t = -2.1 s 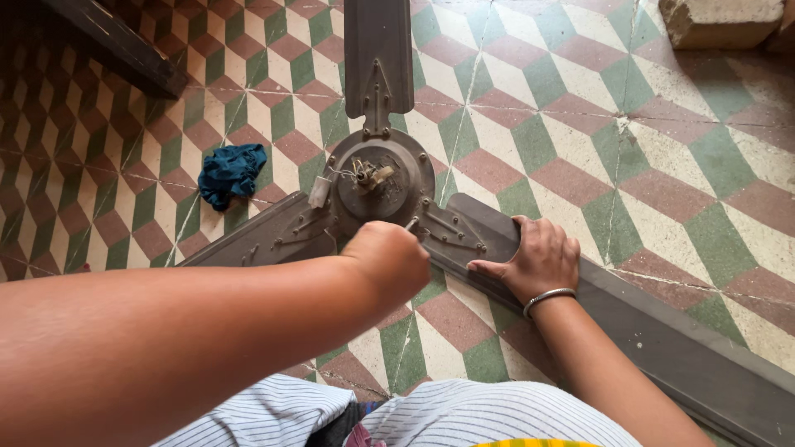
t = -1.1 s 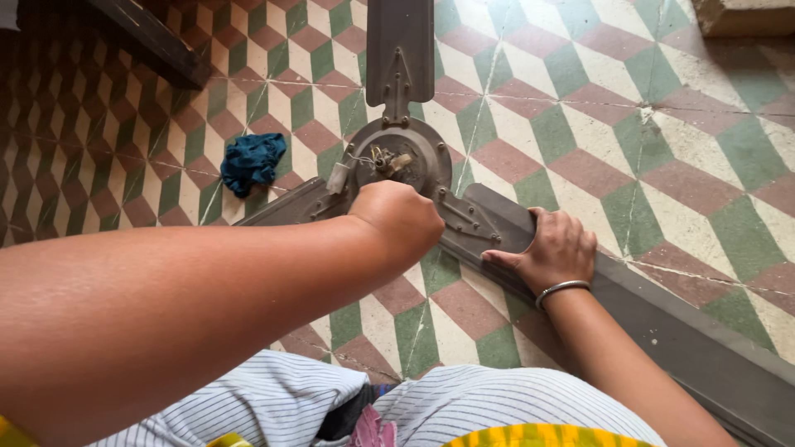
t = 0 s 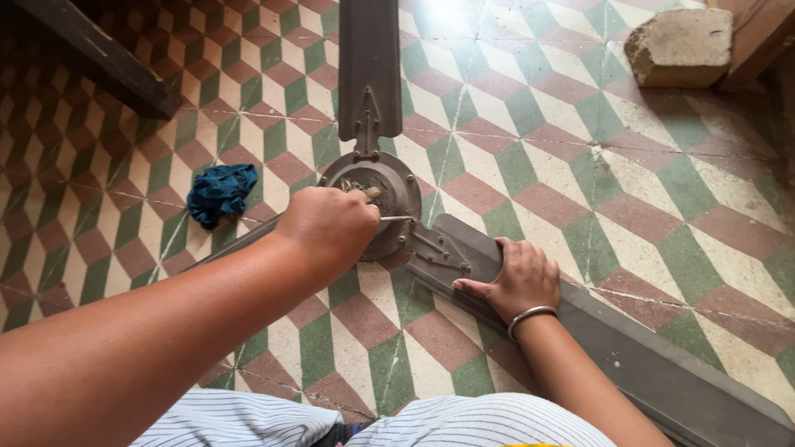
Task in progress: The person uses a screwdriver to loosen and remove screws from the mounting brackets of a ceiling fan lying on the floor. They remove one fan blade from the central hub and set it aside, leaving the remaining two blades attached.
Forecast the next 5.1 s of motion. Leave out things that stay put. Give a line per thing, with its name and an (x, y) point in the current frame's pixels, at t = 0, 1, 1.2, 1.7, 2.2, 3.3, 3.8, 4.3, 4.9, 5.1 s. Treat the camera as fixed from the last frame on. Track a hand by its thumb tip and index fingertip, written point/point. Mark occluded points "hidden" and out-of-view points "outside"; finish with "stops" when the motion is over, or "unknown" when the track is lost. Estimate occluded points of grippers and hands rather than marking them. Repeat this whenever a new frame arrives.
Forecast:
green-handled screwdriver: (379, 219) (398, 226) (409, 221) (406, 220) (396, 220) (368, 226) (379, 216) (391, 213) (396, 210) (403, 214)
left hand: (346, 227)/(352, 229) (370, 252)/(371, 252) (372, 249)/(368, 246) (382, 238)/(368, 233) (362, 244)/(358, 248) (367, 240)/(341, 247) (344, 228)/(350, 220) (369, 234)/(361, 229) (357, 220)/(358, 225) (368, 222)/(367, 231)

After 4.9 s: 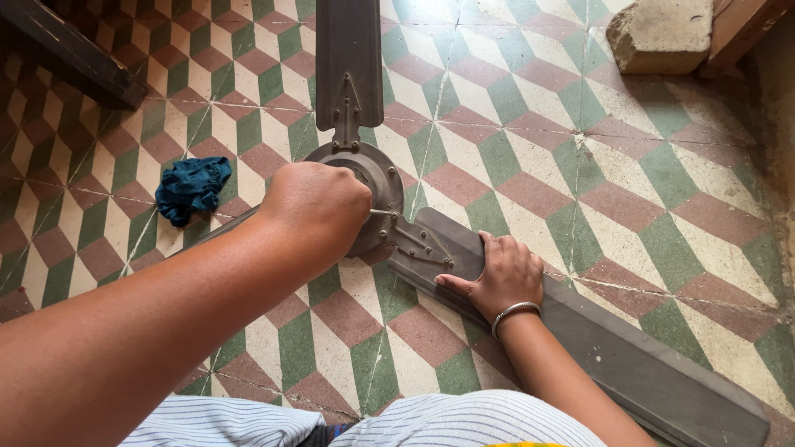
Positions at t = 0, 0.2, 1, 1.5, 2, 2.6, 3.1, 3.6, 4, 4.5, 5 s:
green-handled screwdriver: (371, 211) (379, 215) (394, 216) (393, 217) (391, 218) (367, 211) (362, 218) (368, 224) (378, 221) (359, 225) (317, 247)
left hand: (329, 223)/(331, 228) (342, 225)/(341, 234) (350, 252)/(347, 246) (372, 249)/(375, 240) (351, 234)/(349, 232) (333, 219)/(334, 215) (319, 236)/(321, 234) (333, 252)/(331, 253) (341, 244)/(334, 248) (328, 254)/(328, 250) (314, 264)/(310, 238)

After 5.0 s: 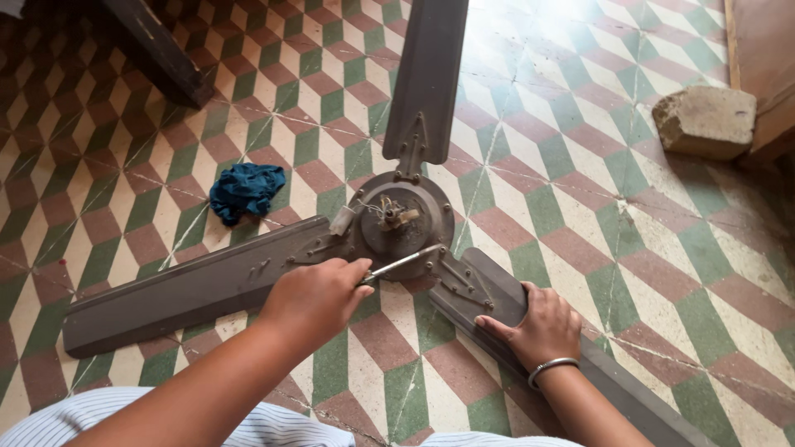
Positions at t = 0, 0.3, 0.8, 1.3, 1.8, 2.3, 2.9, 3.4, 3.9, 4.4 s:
green-handled screwdriver: (371, 274) (269, 269) (282, 272) (270, 251) (277, 277) (283, 274) (297, 263) (310, 245) (299, 241) (245, 226)
left hand: (367, 292)/(365, 264) (263, 296)/(254, 269) (275, 288)/(273, 271) (268, 263)/(265, 250) (264, 294)/(267, 272) (272, 291)/(282, 273) (286, 279)/(295, 264) (283, 249)/(304, 250) (294, 252)/(285, 238) (235, 234)/(230, 235)
right hand: (477, 324)/(527, 288) (487, 323)/(532, 277) (497, 346)/(515, 277) (430, 318)/(483, 245) (441, 312)/(489, 248) (438, 312)/(489, 248) (435, 311)/(487, 247) (394, 258)/(440, 197) (383, 242)/(405, 205) (389, 234)/(406, 218)

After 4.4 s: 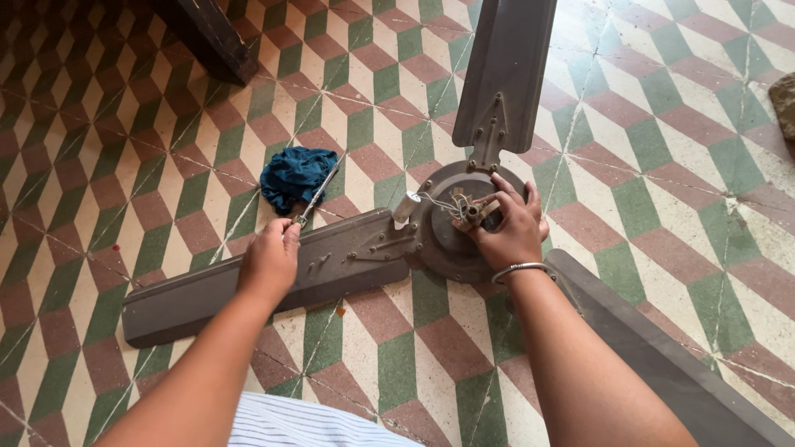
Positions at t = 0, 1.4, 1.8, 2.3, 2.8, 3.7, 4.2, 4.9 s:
green-handled screwdriver: (306, 214) (327, 300) (342, 273) (364, 274) (366, 277) (374, 284) (363, 285) (374, 290)
three-blade brown ceiling fan: (470, 220) (471, 287) (479, 285) (481, 283) (480, 284) (476, 286) stops
left hand: (298, 223)/(290, 223) (315, 307)/(310, 298) (368, 234)/(354, 240) (348, 218)/(360, 261) (351, 224)/(360, 262) (405, 258)/(385, 301) (371, 245)/(384, 288) (397, 257)/(396, 298)
right hand: (460, 227)/(479, 209) (469, 272)/(502, 233) (459, 273)/(495, 243) (455, 273)/(486, 245) (457, 275)/(482, 248) (450, 286)/(490, 224) (454, 284)/(478, 241) (451, 281)/(479, 243)

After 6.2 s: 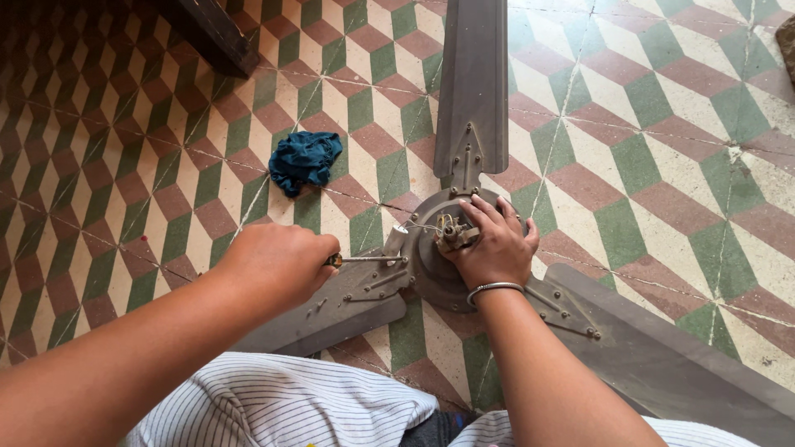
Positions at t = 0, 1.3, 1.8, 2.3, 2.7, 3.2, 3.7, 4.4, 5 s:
green-handled screwdriver: (339, 260) (350, 246) (354, 249) (347, 245) (351, 249) (354, 246) (355, 255) (358, 254) (349, 272)
left hand: (331, 273)/(319, 260) (339, 255)/(323, 255) (342, 261)/(322, 258) (338, 256)/(327, 255) (340, 260)/(327, 256) (346, 260)/(328, 256) (336, 273)/(321, 271) (357, 267)/(332, 268) (355, 279)/(318, 298)

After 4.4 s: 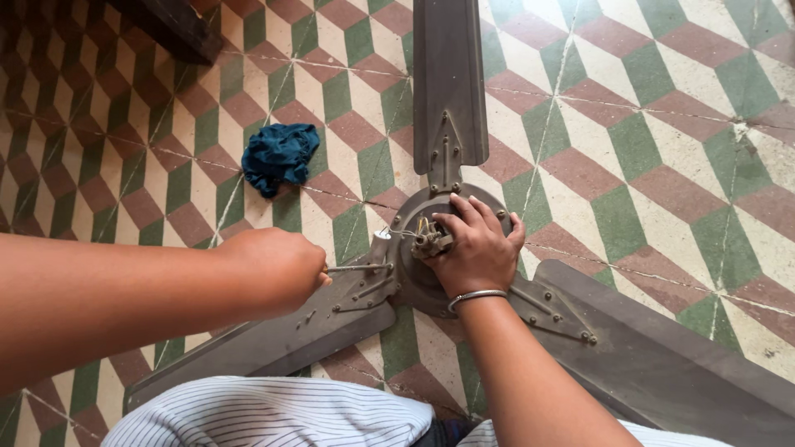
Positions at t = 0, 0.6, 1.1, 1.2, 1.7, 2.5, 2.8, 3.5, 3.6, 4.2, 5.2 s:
green-handled screwdriver: (328, 269) (324, 287) (316, 274) (329, 272) (328, 265) (318, 262) (325, 261) (310, 264) stops
left hand: (326, 284)/(301, 286) (330, 294)/(293, 315) (311, 294)/(293, 269) (300, 278)/(298, 275) (327, 265)/(278, 276) (305, 264)/(314, 242) (314, 275)/(284, 260) (291, 273)/(303, 247) (299, 275)/(292, 254) (305, 259)/(288, 251) (302, 269)/(294, 247)

